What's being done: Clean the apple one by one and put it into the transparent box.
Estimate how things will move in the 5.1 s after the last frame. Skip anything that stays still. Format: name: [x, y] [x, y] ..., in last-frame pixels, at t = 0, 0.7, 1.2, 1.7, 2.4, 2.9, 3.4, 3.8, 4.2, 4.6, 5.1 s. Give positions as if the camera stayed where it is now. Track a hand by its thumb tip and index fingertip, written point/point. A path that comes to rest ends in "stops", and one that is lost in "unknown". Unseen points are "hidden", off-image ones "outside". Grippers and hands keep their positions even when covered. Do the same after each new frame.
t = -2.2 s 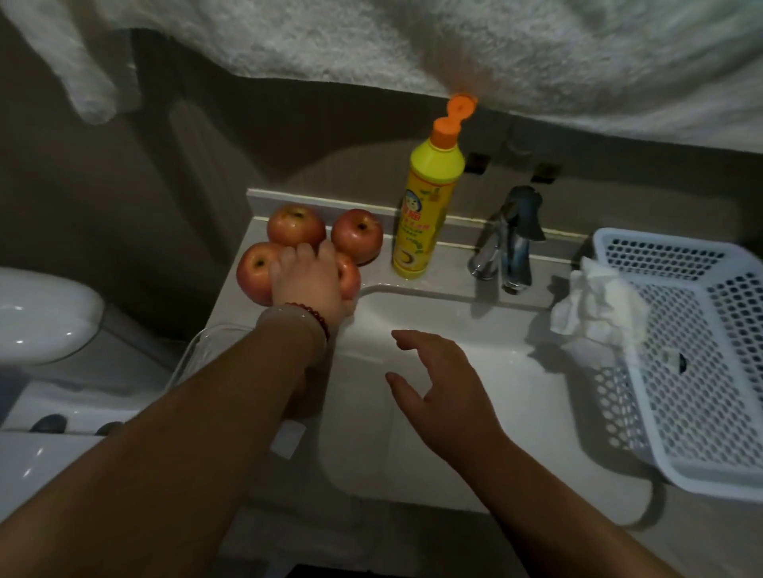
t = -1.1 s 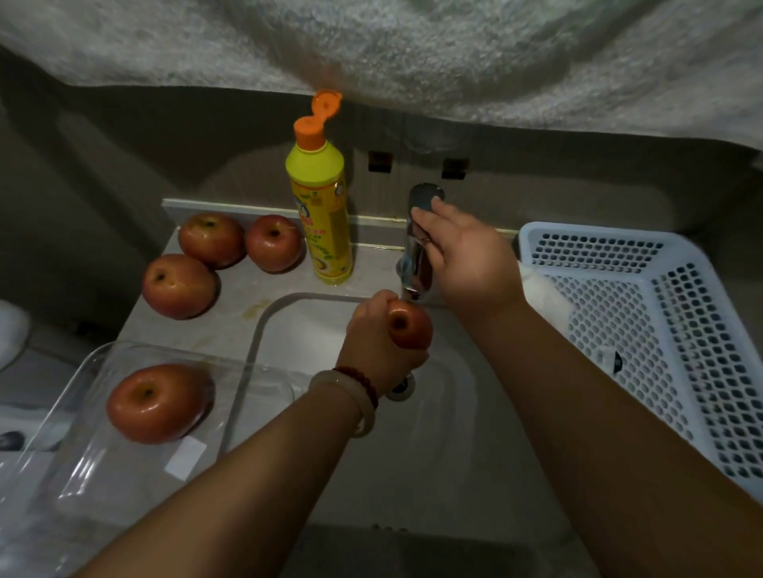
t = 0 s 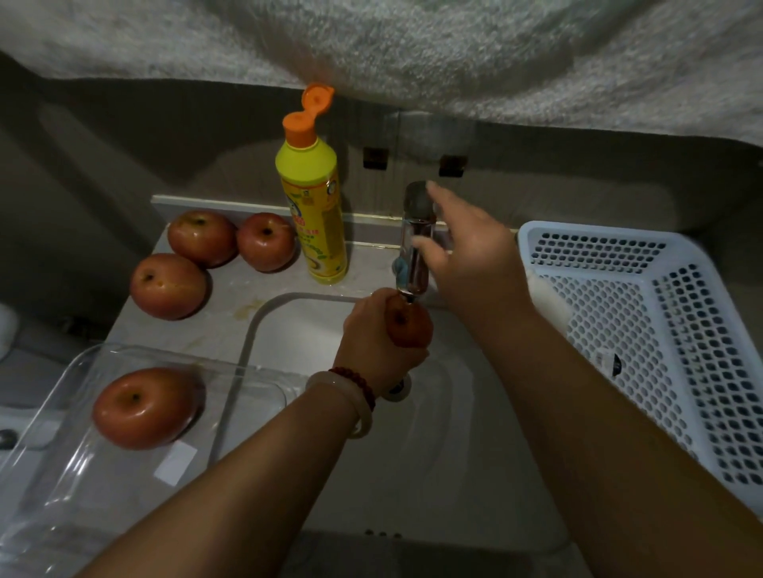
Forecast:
red apple: [404, 324] [391, 335] [393, 330] [394, 325] [401, 329] [404, 336] [405, 338] [400, 336] [399, 337] [393, 332] [392, 334]
left hand: [433, 349]/[412, 306] [389, 306]/[414, 312] [388, 292]/[406, 300] [393, 294]/[411, 304] [391, 304]/[402, 296] [392, 300]/[398, 303] [390, 301]/[408, 310] [385, 299]/[398, 298] [391, 302]/[401, 297] [376, 294]/[391, 302] [384, 300]/[386, 302]
right hand: [426, 231]/[433, 191] [401, 308]/[390, 298] [392, 305]/[386, 305] [385, 309]/[377, 304] [407, 294]/[389, 303] [404, 300]/[390, 311] [413, 314]/[393, 319] [400, 306]/[391, 314] [407, 305]/[397, 307] [416, 301]/[399, 302] [426, 302]/[404, 301]

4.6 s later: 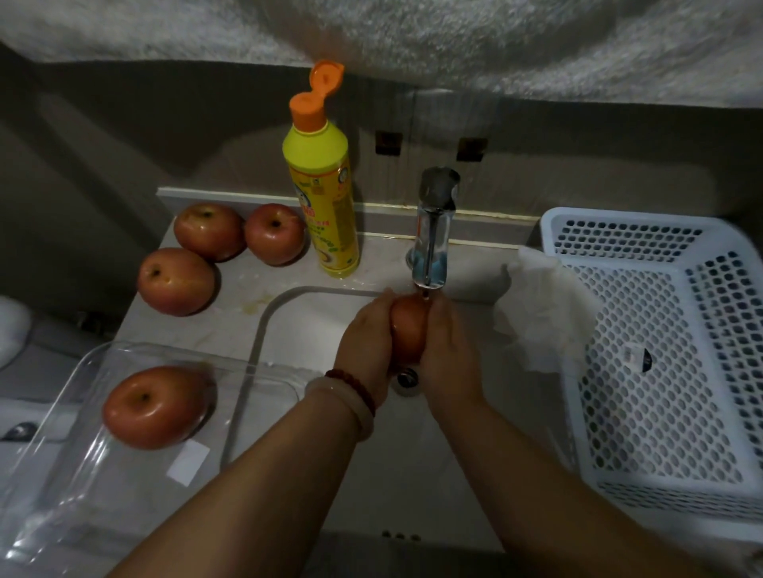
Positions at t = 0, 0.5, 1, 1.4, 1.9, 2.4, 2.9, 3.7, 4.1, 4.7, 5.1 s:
red apple: [409, 328] [408, 330] [384, 334] [330, 337] [262, 331] [310, 335] [323, 348] [318, 352] [320, 352] [276, 344] [279, 340]
yellow dish soap bottle with orange cap: [323, 193] [323, 193] [323, 193] [323, 193] [325, 206] [414, 303] [530, 315] [529, 301] [533, 302] [383, 253] [340, 211]
left hand: [390, 288]/[406, 296] [399, 294]/[402, 296] [385, 294]/[382, 290] [310, 286]/[318, 277] [310, 342]/[257, 287] [353, 372]/[319, 284] [359, 390]/[329, 295] [355, 396]/[330, 308] [359, 395]/[330, 305] [319, 372]/[279, 292] [323, 367]/[283, 287]
right hand: [433, 295]/[415, 296] [444, 296]/[421, 295] [426, 227]/[432, 178] [305, 209]/[361, 147] [279, 192]/[332, 150] [375, 343]/[384, 273] [434, 354]/[409, 281] [436, 352]/[398, 288] [440, 347]/[402, 284] [339, 252]/[382, 178] [300, 194]/[342, 143]

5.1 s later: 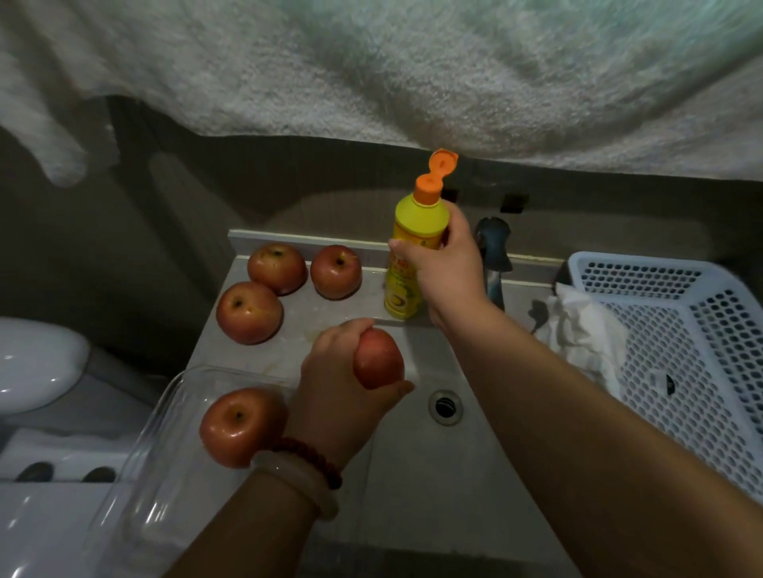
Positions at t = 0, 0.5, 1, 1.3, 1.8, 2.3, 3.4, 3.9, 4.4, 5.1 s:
red apple: [373, 359] [394, 353] [487, 353] [520, 353] [506, 348] [488, 326] [492, 349] [505, 345] [498, 342] [490, 365]
left hand: [413, 383]/[375, 314] [436, 377]/[397, 302] [496, 322]/[494, 309] [516, 330]/[522, 309] [538, 333]/[494, 292] [485, 306]/[464, 275] [492, 334]/[493, 300] [516, 343]/[517, 321] [495, 322]/[506, 312] [469, 299]/[500, 347]
right hand: [390, 238]/[424, 198] [423, 321]/[466, 272] [527, 347]/[501, 309] [548, 327]/[516, 305] [549, 319]/[526, 289] [511, 325]/[526, 273] [506, 315]/[481, 298] [523, 317]/[484, 292] [536, 332]/[503, 294] [463, 402]/[463, 343]

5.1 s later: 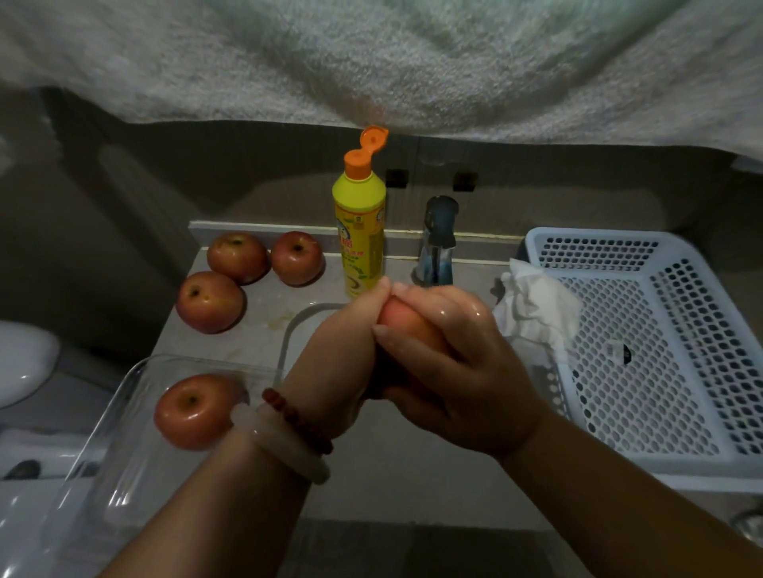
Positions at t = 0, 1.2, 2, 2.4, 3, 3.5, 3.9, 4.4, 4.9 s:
red apple: [409, 335] [424, 313] [416, 315] [415, 324] [423, 315] [429, 325] [435, 334] [429, 320] [431, 318]
left hand: [391, 272]/[419, 317] [434, 301]/[442, 275] [425, 286]/[405, 264] [433, 309]/[417, 275] [400, 294]/[405, 290] [384, 298]/[349, 247] [481, 332]/[446, 268] [411, 341]/[403, 299] [446, 315]/[459, 288]
right hand: [382, 371]/[379, 314] [409, 301]/[402, 278] [408, 312]/[412, 267] [430, 275]/[408, 283] [425, 284]/[410, 269] [397, 348]/[397, 292] [452, 292]/[421, 291] [414, 333]/[408, 286] [455, 284]/[417, 273]

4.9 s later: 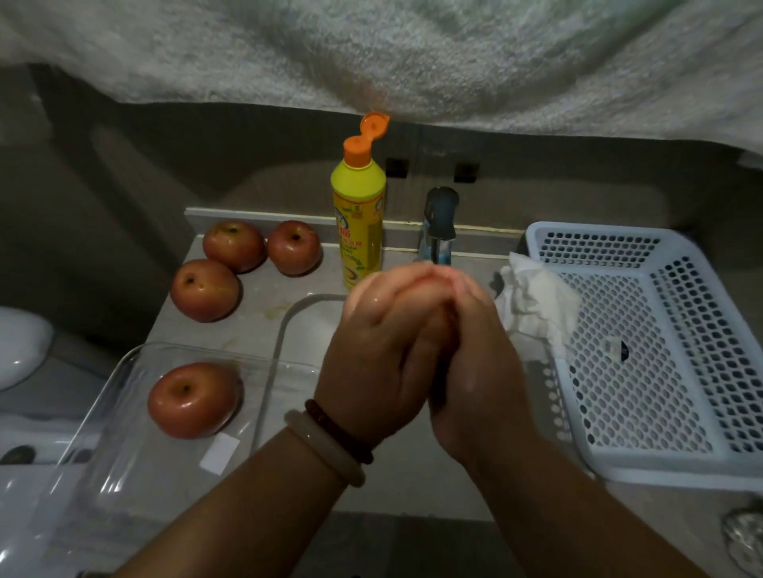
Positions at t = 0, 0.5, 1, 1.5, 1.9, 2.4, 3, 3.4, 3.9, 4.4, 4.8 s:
red apple: [429, 310] [429, 303] [440, 345] [405, 335] [408, 331] [426, 316] [420, 315] [429, 312] [428, 316] [420, 314] [427, 320]
left hand: [444, 307]/[458, 279] [461, 297]/[452, 259] [475, 401]/[463, 284] [432, 372]/[420, 298] [428, 351]/[405, 295] [458, 334]/[422, 289] [440, 331]/[412, 283] [447, 324]/[428, 284] [405, 298]/[427, 291] [406, 292]/[428, 301] [417, 295]/[437, 301]
right hand: [454, 275]/[415, 264] [442, 280]/[428, 271] [464, 280]/[447, 301] [475, 240]/[486, 204] [436, 233]/[434, 219] [435, 232]/[433, 218] [442, 216]/[441, 202] [460, 224]/[464, 211] [410, 300]/[424, 284] [420, 309]/[412, 295] [421, 300]/[412, 298]

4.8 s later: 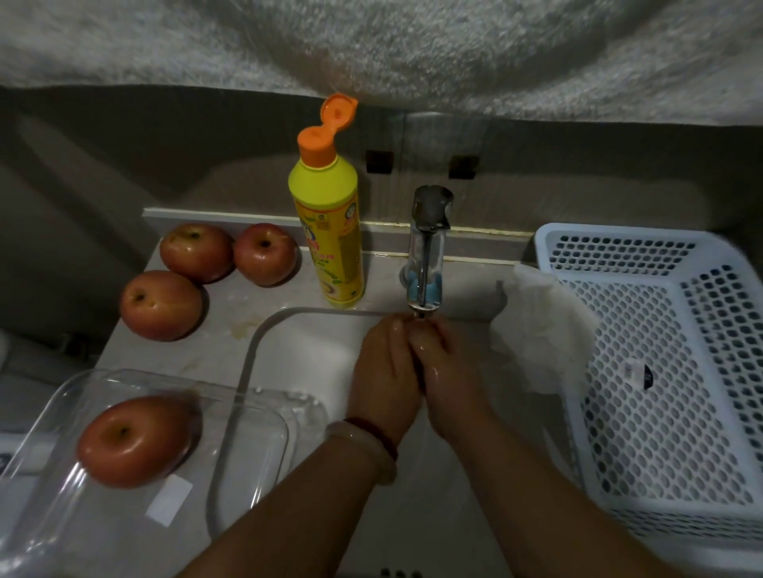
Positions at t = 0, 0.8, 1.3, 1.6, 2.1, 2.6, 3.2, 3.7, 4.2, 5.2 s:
red apple: [414, 347] [410, 346] [408, 345] [418, 348] [415, 353] [406, 365] [414, 344] [411, 351] [416, 350] [405, 353]
left hand: [402, 318]/[426, 325] [406, 323]/[423, 324] [422, 326]/[425, 319] [416, 310]/[443, 324] [400, 321]/[419, 325] [403, 318]/[426, 327] [398, 315]/[422, 322] [400, 319]/[418, 327] [421, 323]/[432, 323] [395, 324]/[412, 329]
right hand: [408, 322]/[398, 317] [411, 320]/[396, 326] [424, 327]/[412, 319] [405, 342]/[406, 311] [414, 329]/[397, 317] [393, 364]/[384, 333] [412, 324]/[399, 319] [396, 353]/[402, 317] [416, 327]/[397, 330] [401, 338]/[391, 324]

